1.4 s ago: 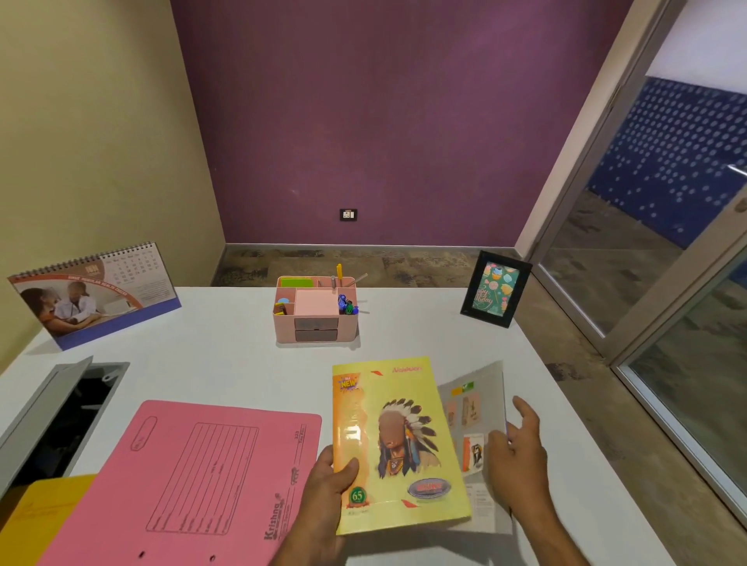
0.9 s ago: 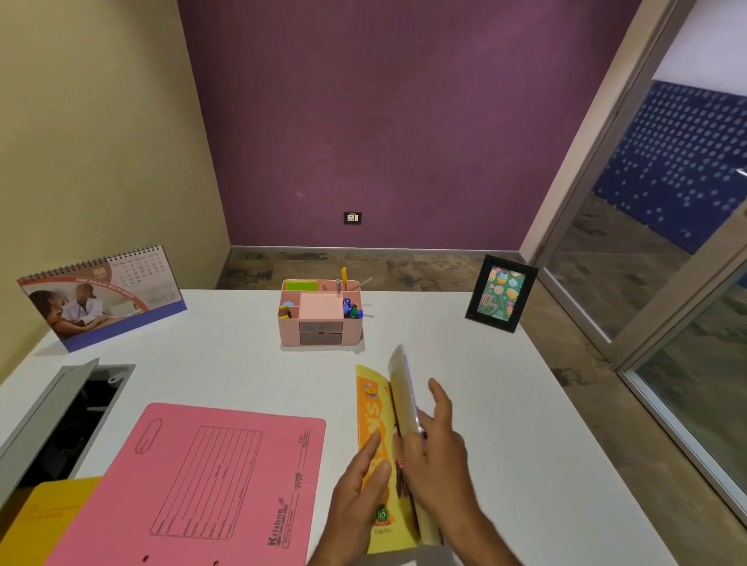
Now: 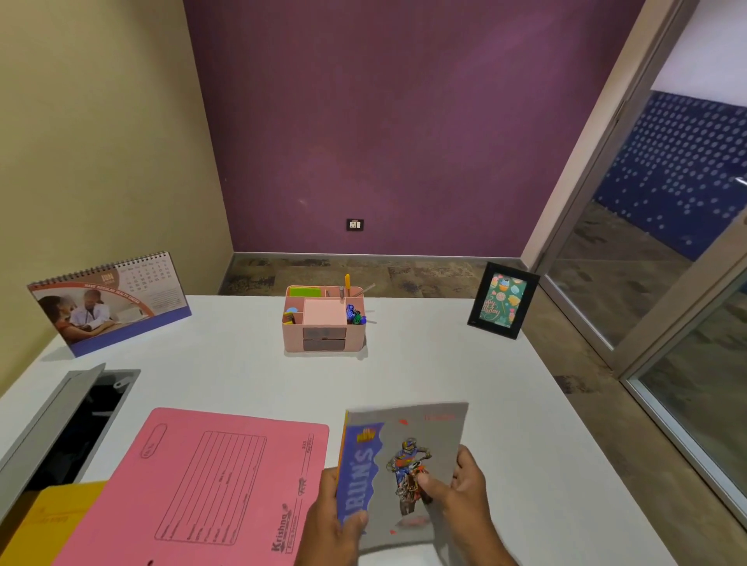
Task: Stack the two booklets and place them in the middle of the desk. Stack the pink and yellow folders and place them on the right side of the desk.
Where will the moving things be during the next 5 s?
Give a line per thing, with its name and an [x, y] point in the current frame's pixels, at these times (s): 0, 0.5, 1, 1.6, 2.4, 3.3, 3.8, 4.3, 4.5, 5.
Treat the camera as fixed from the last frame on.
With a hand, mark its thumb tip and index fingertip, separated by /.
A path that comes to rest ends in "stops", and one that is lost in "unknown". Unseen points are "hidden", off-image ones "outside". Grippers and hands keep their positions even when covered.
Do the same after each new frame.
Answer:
grey booklet with motorbike picture: [399, 476] [399, 490] [403, 489] [241, 337] [222, 335] stops
pink folder: [201, 492] [201, 492] [201, 492] [201, 492] [201, 492] [190, 464] [200, 484] [266, 512] [327, 493] [366, 517]
yellow folder: [47, 524] [47, 524] [47, 524] [47, 524] [47, 524] [47, 524] [47, 524] [47, 524] [47, 524] outside
left hand: [368, 510]/[360, 461] [362, 513]/[360, 466] [345, 511]/[349, 506] [200, 384]/[189, 366] [189, 358]/[186, 355] [161, 455]/[125, 456] [187, 438]/[178, 432] [191, 409]/[173, 393] [161, 476]/[131, 460] outside
right hand: [417, 488]/[432, 453] [420, 513]/[431, 477] [411, 527]/[413, 502] [274, 390]/[275, 368] [243, 364]/[252, 359] [246, 470]/[271, 426] [283, 504]/[307, 462] [363, 489]/[354, 470] [400, 495]/[392, 473] [433, 530]/[429, 506]

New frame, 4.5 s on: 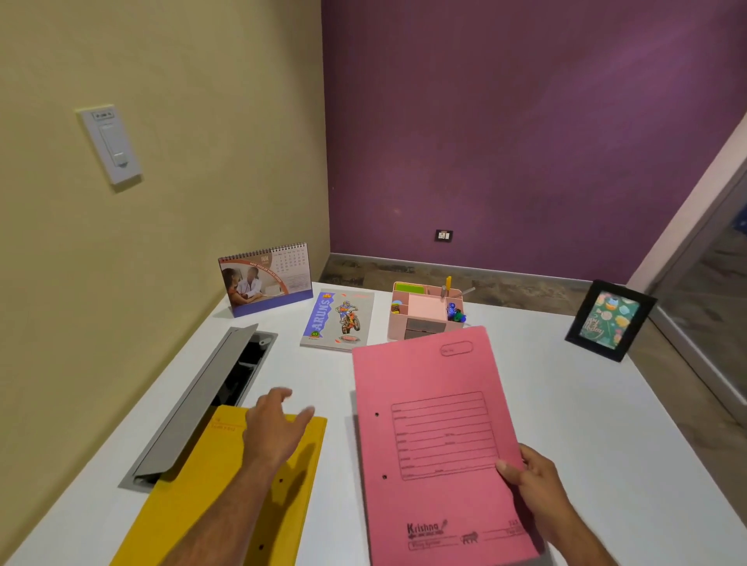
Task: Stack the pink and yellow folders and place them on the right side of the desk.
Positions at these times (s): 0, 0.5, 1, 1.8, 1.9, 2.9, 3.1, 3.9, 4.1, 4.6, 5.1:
pink folder: [441, 446] [468, 471] [494, 488] [513, 439] [505, 440] [445, 395] [433, 387] [436, 351] hidden hidden hidden
yellow folder: [228, 492] [237, 492] [276, 481] [439, 481] [438, 477] [437, 443] [448, 446] [463, 429] [495, 407] [553, 390] [526, 349]
left hand: [313, 406]/[291, 391] [315, 535]/[282, 478] [334, 471]/[350, 432] [375, 451]/[370, 447] [372, 465]/[373, 454] [373, 449]/[362, 419] [383, 459]/[372, 431] [393, 463]/[391, 442] [435, 440]/[433, 424] [509, 408]/[500, 399] [494, 359]/[485, 356]
right hand: [499, 469]/[492, 450] [528, 509]/[525, 487] [562, 538]/[555, 517] [515, 522]/[505, 504] [511, 531]/[500, 505] [516, 456]/[504, 449] [505, 479]/[507, 463] [512, 493]/[515, 481] [548, 483]/[552, 471] [608, 449]/[611, 441] [577, 386]/[578, 381]

